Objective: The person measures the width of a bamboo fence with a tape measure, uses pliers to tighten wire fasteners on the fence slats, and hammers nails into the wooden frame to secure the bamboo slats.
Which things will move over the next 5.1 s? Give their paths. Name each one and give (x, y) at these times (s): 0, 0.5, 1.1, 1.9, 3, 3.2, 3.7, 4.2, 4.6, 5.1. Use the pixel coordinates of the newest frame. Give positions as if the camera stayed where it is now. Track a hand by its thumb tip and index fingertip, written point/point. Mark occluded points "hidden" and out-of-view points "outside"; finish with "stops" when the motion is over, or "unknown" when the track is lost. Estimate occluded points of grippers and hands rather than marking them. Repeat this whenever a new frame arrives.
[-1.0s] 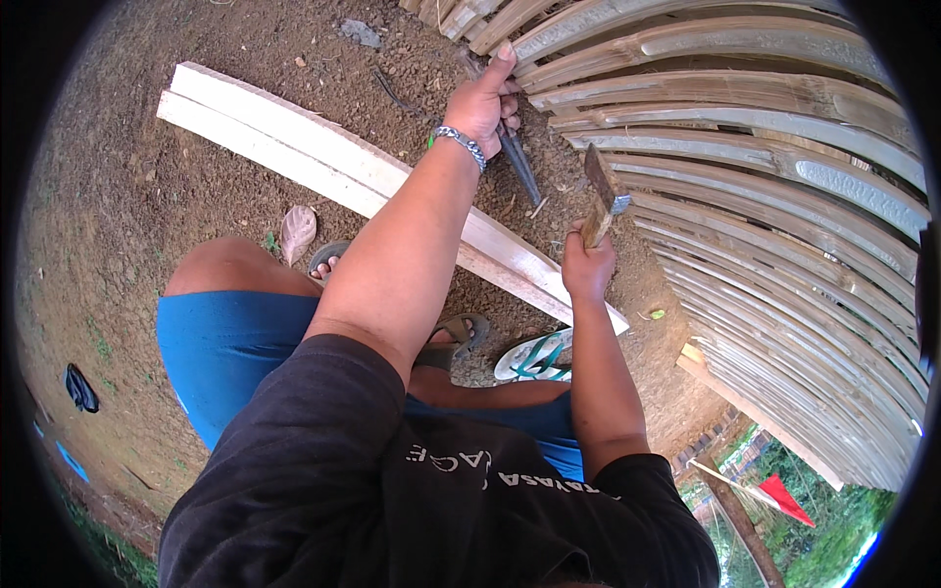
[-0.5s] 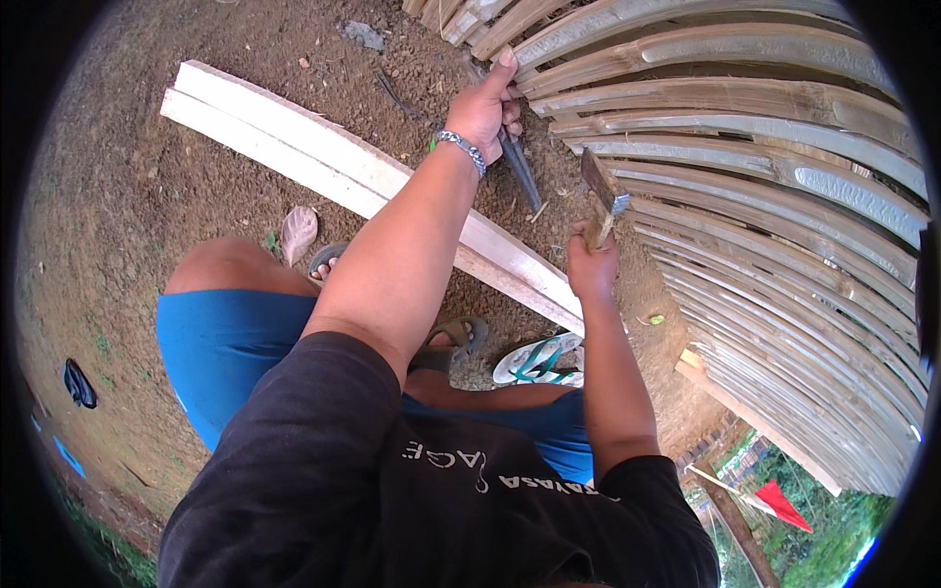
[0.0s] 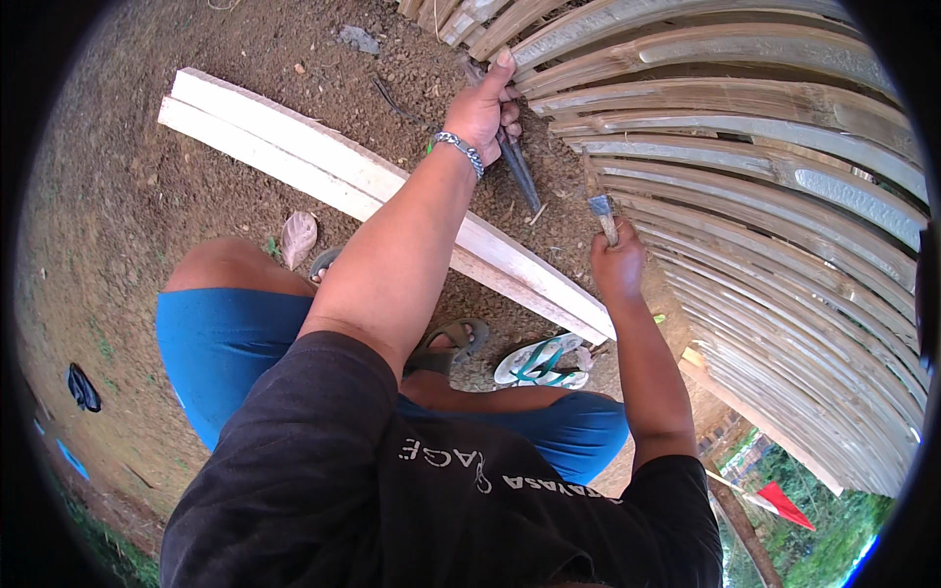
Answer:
hatchet with wooden handle: (604, 218) (602, 242) (642, 218) (570, 243) (578, 187) (549, 240) (542, 233) (570, 195) (563, 226) (559, 258)
dark metal pliers: (510, 153) (506, 152) (506, 154) (503, 153) (489, 146) stops
right hand: (600, 236)/(611, 221) (590, 269)/(593, 256) (609, 232)/(636, 208) (573, 275)/(589, 262) (605, 238)/(612, 224) (599, 245)/(601, 232) (592, 256)/(593, 242) (609, 245)/(614, 227) (610, 244)/(618, 226) (592, 292)/(598, 274)

